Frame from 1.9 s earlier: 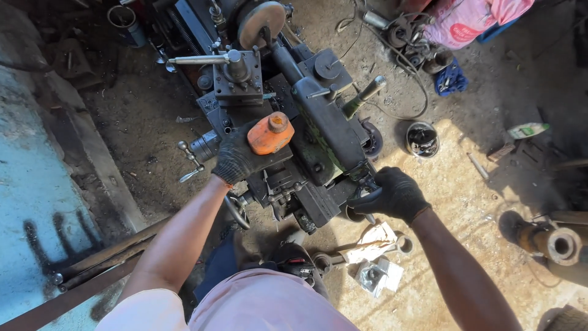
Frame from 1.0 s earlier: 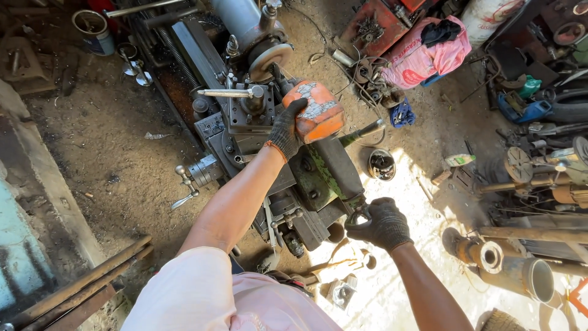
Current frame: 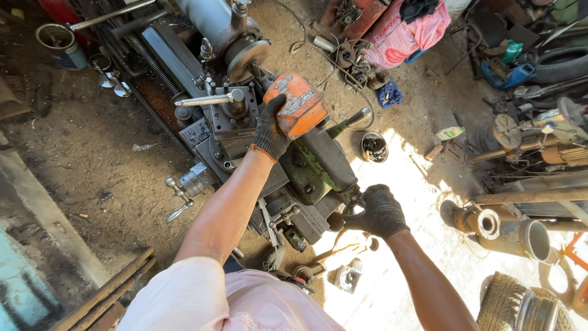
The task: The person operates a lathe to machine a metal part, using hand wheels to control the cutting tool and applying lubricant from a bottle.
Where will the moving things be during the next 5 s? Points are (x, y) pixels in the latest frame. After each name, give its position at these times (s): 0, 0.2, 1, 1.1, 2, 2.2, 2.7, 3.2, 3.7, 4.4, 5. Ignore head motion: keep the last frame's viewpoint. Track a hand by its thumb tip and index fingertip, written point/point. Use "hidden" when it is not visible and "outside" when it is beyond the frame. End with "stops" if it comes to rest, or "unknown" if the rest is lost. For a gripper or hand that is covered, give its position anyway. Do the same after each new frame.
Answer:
left hand: (287, 93)/(281, 90) (281, 96)/(277, 92) (279, 99)/(284, 93) (280, 100)/(284, 95) (273, 100)/(280, 98) (272, 98)/(276, 92) (271, 103)/(280, 97) (275, 98)/(283, 95) stops

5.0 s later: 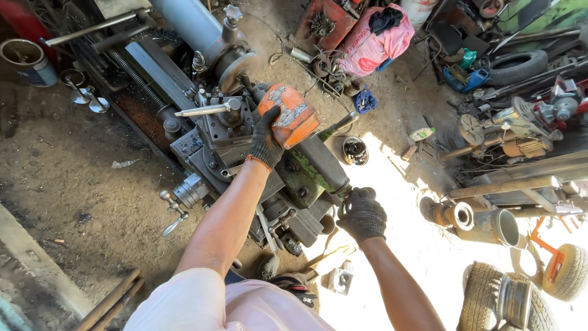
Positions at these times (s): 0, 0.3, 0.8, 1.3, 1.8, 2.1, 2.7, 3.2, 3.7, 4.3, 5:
orange plastic oil bottle: (288, 116) (290, 118) (290, 130) (294, 135) (275, 161) (273, 169) stops
left hand: (277, 108)/(281, 102) (280, 109)/(285, 103) (280, 117)/(282, 111) (284, 124)/(291, 119) (283, 176)/(259, 155) (281, 182)/(258, 165) (366, 216)/(349, 220) (341, 222)/(334, 218) (338, 217)/(330, 216) (348, 214)/(335, 214) (354, 203)/(342, 205)
right hand: (340, 223)/(352, 199) (350, 223)/(363, 193) (364, 225)/(347, 195) (360, 221)/(355, 191) (352, 228)/(353, 192) (355, 228)/(357, 189) (372, 205)/(344, 190) (356, 212)/(343, 191) (356, 213)/(345, 190) stops

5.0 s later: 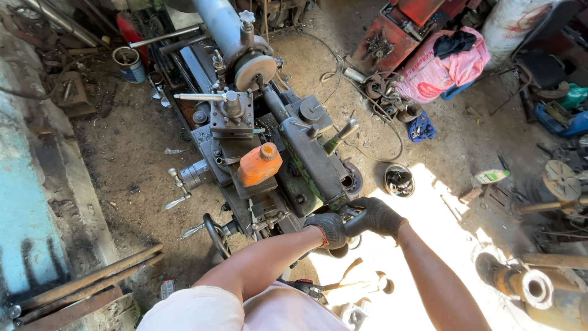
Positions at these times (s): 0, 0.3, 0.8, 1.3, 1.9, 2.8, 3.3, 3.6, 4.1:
left hand: (353, 221)/(342, 221) (347, 227)/(337, 227) (348, 232)/(338, 234) (342, 236)/(338, 236) (356, 220)/(348, 225) (358, 227)/(357, 229) (357, 220)/(354, 225) (358, 228)/(357, 235) (355, 229)/(353, 235)
right hand: (348, 233)/(350, 203) (337, 235)/(351, 205) (340, 233)/(351, 204) (322, 234)/(345, 205) (328, 239)/(360, 197) (328, 234)/(358, 203) (328, 236)/(353, 206) (334, 240)/(352, 208) (325, 238)/(353, 215)

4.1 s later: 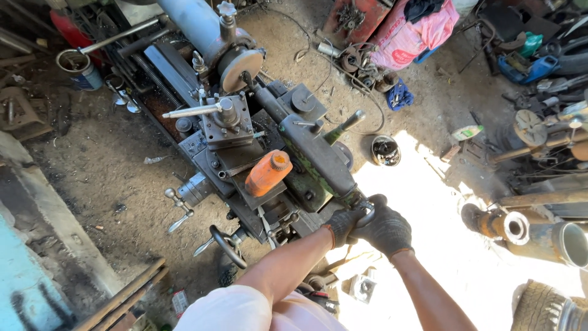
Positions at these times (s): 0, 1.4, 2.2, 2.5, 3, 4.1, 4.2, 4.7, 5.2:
left hand: (366, 215)/(364, 222) (361, 223)/(362, 225) (372, 211)/(372, 218) (370, 211)/(368, 215) (374, 204)/(371, 211) (371, 227)/(366, 226) (372, 226)/(359, 219) (372, 225)/(355, 213) (373, 225)/(367, 208)
right hand: (347, 236)/(369, 207) (348, 232)/(363, 210) (350, 231)/(362, 225) (348, 230)/(361, 230) (350, 224)/(362, 238) (374, 217)/(356, 197) (369, 221)/(353, 198) (369, 225)/(357, 199) (364, 230)/(363, 211)

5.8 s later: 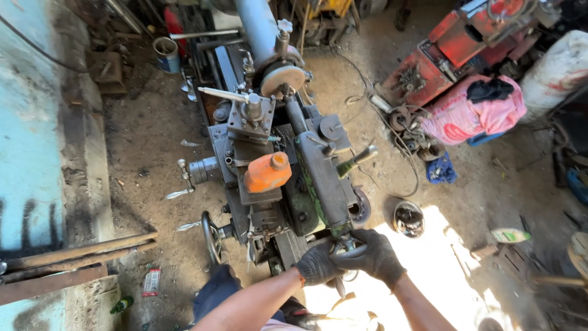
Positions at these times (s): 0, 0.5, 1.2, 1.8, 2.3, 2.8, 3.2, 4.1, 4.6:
left hand: (348, 262)/(349, 241) (338, 261)/(333, 256) (332, 255)/(324, 251) (327, 261)/(325, 252) (323, 259)/(325, 249) (327, 237)/(327, 238) (341, 251)/(333, 239) (324, 258)/(324, 251) (325, 258)/(325, 247)
right hand: (334, 256)/(339, 236) (349, 259)/(345, 234) (345, 249)/(340, 235) (355, 249)/(340, 239) (347, 252)/(343, 244) (346, 255)/(340, 240) (356, 251)/(339, 232) (349, 250)/(337, 235) (346, 251)/(339, 237)

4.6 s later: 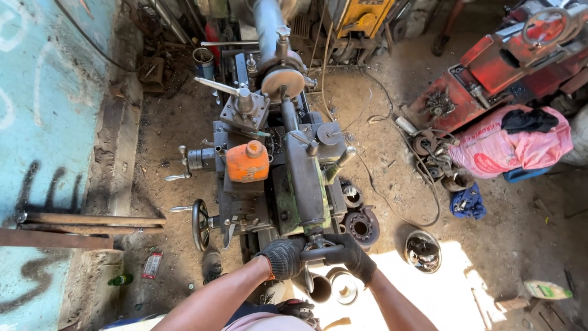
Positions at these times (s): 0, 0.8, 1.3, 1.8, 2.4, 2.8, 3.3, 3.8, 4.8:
left hand: (300, 265)/(303, 254) (300, 266)/(299, 260) (301, 263)/(303, 255) (304, 262)/(304, 254) (309, 259)/(307, 253) (308, 257)/(304, 253) (311, 254)/(303, 252) (305, 266)/(301, 255) (304, 264)/(303, 254)
right hand: (319, 258)/(316, 244) (325, 265)/(311, 240) (319, 260)/(318, 240) (322, 261)/(324, 236) (324, 261)/(310, 239) (318, 257)/(314, 236) (320, 235)/(315, 240) (326, 259)/(320, 234) (323, 257)/(313, 242)

